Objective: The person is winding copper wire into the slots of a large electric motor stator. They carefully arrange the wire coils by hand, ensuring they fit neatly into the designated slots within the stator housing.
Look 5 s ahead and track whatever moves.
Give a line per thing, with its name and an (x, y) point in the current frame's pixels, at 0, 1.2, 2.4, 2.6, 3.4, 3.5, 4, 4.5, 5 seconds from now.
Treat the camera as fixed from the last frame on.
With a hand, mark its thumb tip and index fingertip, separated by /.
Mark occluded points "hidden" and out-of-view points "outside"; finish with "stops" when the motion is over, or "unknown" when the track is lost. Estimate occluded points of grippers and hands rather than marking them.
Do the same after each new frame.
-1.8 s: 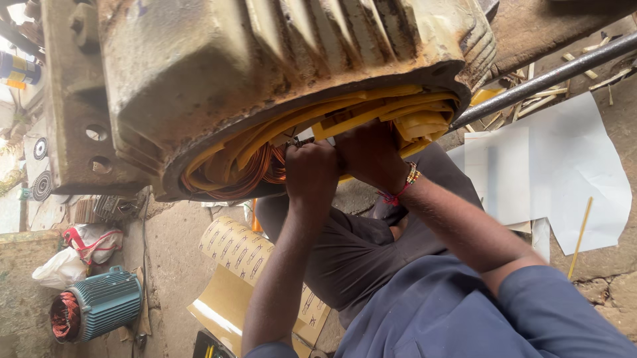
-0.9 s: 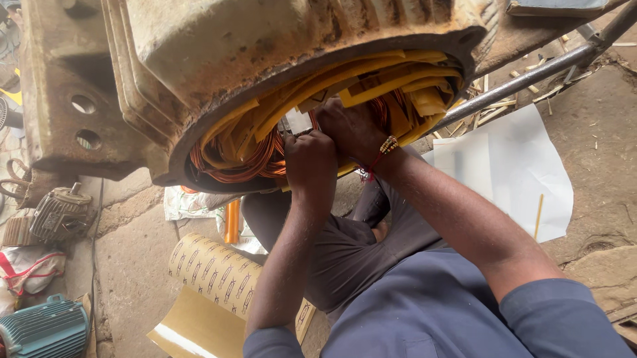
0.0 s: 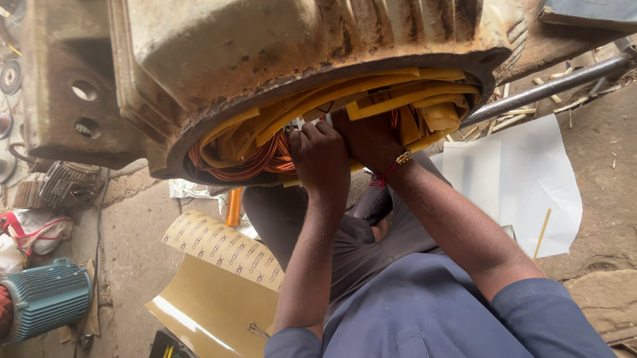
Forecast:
copper wire coil: (283, 153) (305, 150) (306, 150) (305, 150) (306, 154) (306, 155) (306, 158) (288, 159) (293, 168)
left hand: (321, 128)/(318, 135) (307, 191)/(302, 187) (302, 179)/(306, 177) (302, 179)/(299, 173) (328, 170)/(321, 169) (327, 168)/(320, 169) (323, 161)/(320, 159) (348, 141)/(338, 134) (344, 141)/(332, 148)
right hand: (337, 121)/(337, 107) (328, 148)/(316, 133) (325, 148)/(317, 133) (326, 148)/(319, 134) (329, 152)/(319, 134) (331, 152)/(319, 134) (330, 156)/(321, 141) (338, 154)/(338, 145) (365, 135)/(364, 129)

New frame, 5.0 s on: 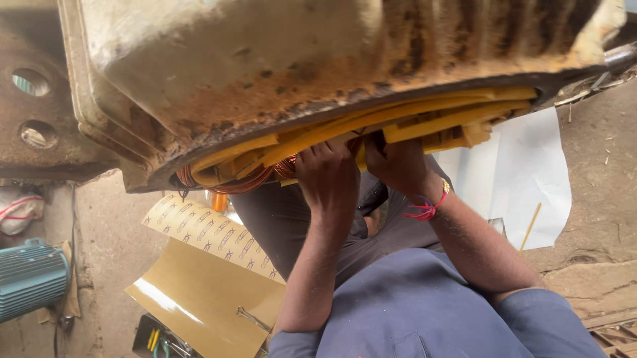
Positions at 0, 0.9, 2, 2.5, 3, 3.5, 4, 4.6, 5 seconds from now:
left hand: (344, 140)/(330, 147) (338, 158)/(333, 158) (332, 144)/(321, 140) (324, 145)/(322, 153) (324, 147)/(322, 154) (323, 146)/(321, 153) (324, 143)/(322, 149) (325, 146)/(324, 156) (329, 153)/(324, 150)
right hand: (369, 135)/(368, 128) (356, 158)/(356, 148) (349, 144)/(346, 137) (341, 141)/(351, 124) (344, 140)/(350, 123) (342, 141)/(349, 121) (340, 136)/(344, 126) (347, 136)/(352, 132) (342, 150)/(340, 138)

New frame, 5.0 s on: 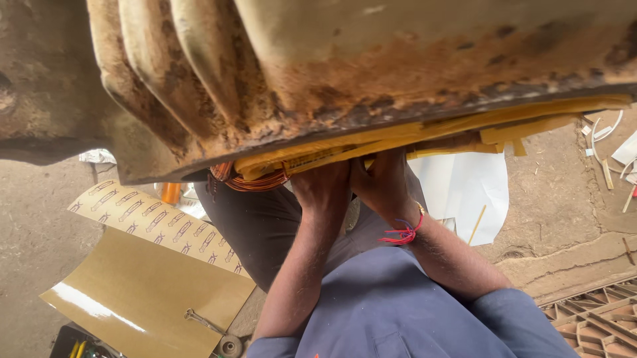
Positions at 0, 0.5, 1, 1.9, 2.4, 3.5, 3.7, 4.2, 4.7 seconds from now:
left hand: (333, 150)/(327, 147) (343, 158)/(334, 149) (340, 140)/(326, 133) (330, 142)/(323, 137) (327, 141)/(317, 130) (331, 154)/(325, 132) (371, 159)/(340, 130) (381, 160)/(346, 131) (376, 161)/(337, 128)
right hand: (355, 149)/(354, 136) (359, 157)/(351, 146) (350, 140)/(357, 114) (352, 147)/(354, 125) (351, 156)/(336, 129) (339, 162)/(326, 128) (331, 173)/(331, 139) (340, 167)/(338, 136) (335, 174)/(334, 140)

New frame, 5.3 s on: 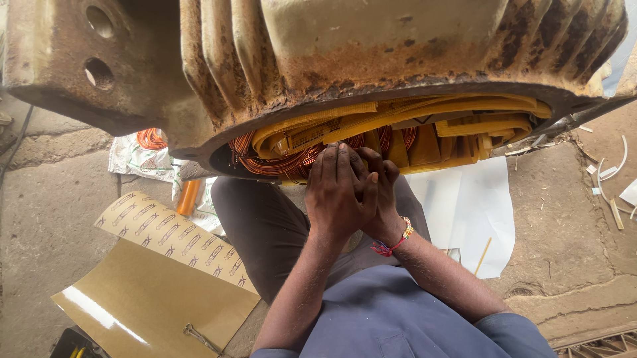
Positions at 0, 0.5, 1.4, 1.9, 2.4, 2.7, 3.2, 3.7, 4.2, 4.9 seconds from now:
copper wire coil: (309, 157) (310, 158) (310, 159) (309, 158) (309, 158) (310, 157) (307, 155) (307, 161) (300, 170) (301, 170)
left hand: (373, 172)/(341, 146) (372, 172)/(342, 146) (371, 171)/(343, 147) (370, 171)/(343, 146) (370, 171)/(343, 146) (370, 171)/(343, 146) (369, 172)/(344, 147) (369, 170)/(341, 145) (368, 175)/(347, 155) (368, 176)/(348, 161)

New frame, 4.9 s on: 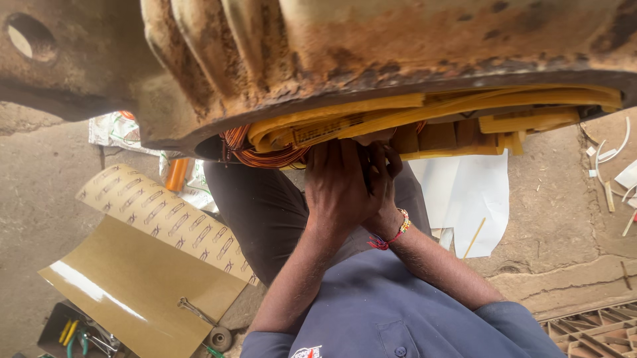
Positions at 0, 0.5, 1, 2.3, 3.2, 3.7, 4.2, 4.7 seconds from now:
left hand: (378, 166)/(356, 148) (371, 168)/(357, 144) (383, 163)/(358, 145) (362, 162)/(352, 137) (359, 163)/(351, 139) (359, 162)/(350, 138) (355, 170)/(351, 143) (351, 166)/(349, 147)
right hand: (340, 177)/(349, 149) (337, 176)/(348, 147) (387, 166)/(388, 139) (365, 157)/(358, 131) (364, 159)/(359, 133) (364, 161)/(359, 133) (368, 152)/(364, 130) (353, 161)/(352, 135)

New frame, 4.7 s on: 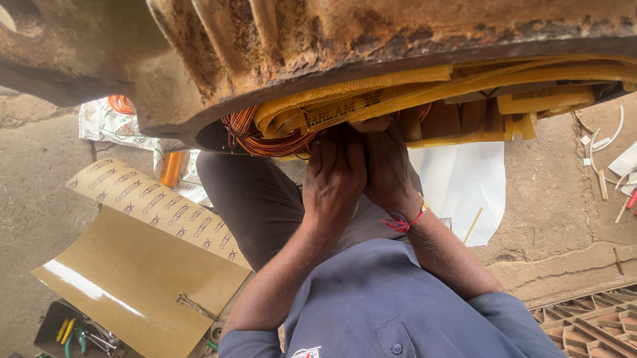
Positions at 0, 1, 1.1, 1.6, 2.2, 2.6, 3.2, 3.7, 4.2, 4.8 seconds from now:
copper wire coil: (309, 144) (313, 148) (306, 139) (300, 144) (284, 123) (323, 131) (279, 127) (281, 128) (285, 124) (298, 114)
left hand: (350, 157)/(347, 138) (342, 147)/(340, 143) (344, 148)/(340, 143) (337, 167)/(338, 152) (346, 119)/(339, 100) (326, 65)/(317, 59) (284, 20)/(292, 5) (284, 33)/(306, 5) (351, 33)/(338, 15) (357, 43)/(342, 25)
right hand: (352, 152)/(351, 124) (343, 164)/(345, 130) (343, 157)/(344, 126) (347, 169)/(349, 135) (340, 157)/(341, 118) (351, 151)/(339, 123) (351, 164)/(338, 134) (357, 164)/(343, 138) (359, 161)/(344, 137) (368, 149)/(357, 121)

